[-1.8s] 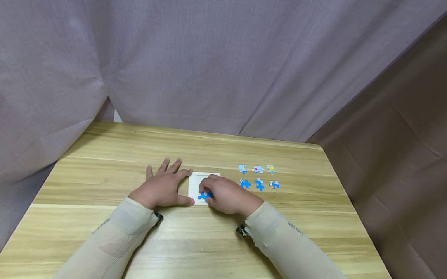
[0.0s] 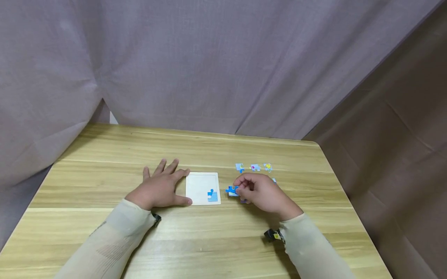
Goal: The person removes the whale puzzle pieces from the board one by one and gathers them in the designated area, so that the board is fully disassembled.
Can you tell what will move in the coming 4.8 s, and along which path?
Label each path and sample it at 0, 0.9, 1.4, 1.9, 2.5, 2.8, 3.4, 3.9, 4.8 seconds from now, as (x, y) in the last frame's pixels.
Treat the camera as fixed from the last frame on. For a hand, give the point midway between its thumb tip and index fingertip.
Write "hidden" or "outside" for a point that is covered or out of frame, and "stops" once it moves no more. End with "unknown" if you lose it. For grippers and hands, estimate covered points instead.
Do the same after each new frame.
blue whale puzzle edge piece: (233, 191) (259, 197) (260, 197) (260, 197) (263, 197) (263, 197) (263, 197) (263, 197) hidden
right hand: (243, 189) (269, 192) (270, 194) (271, 193) (264, 188) (246, 189) (220, 192) (219, 195) unknown

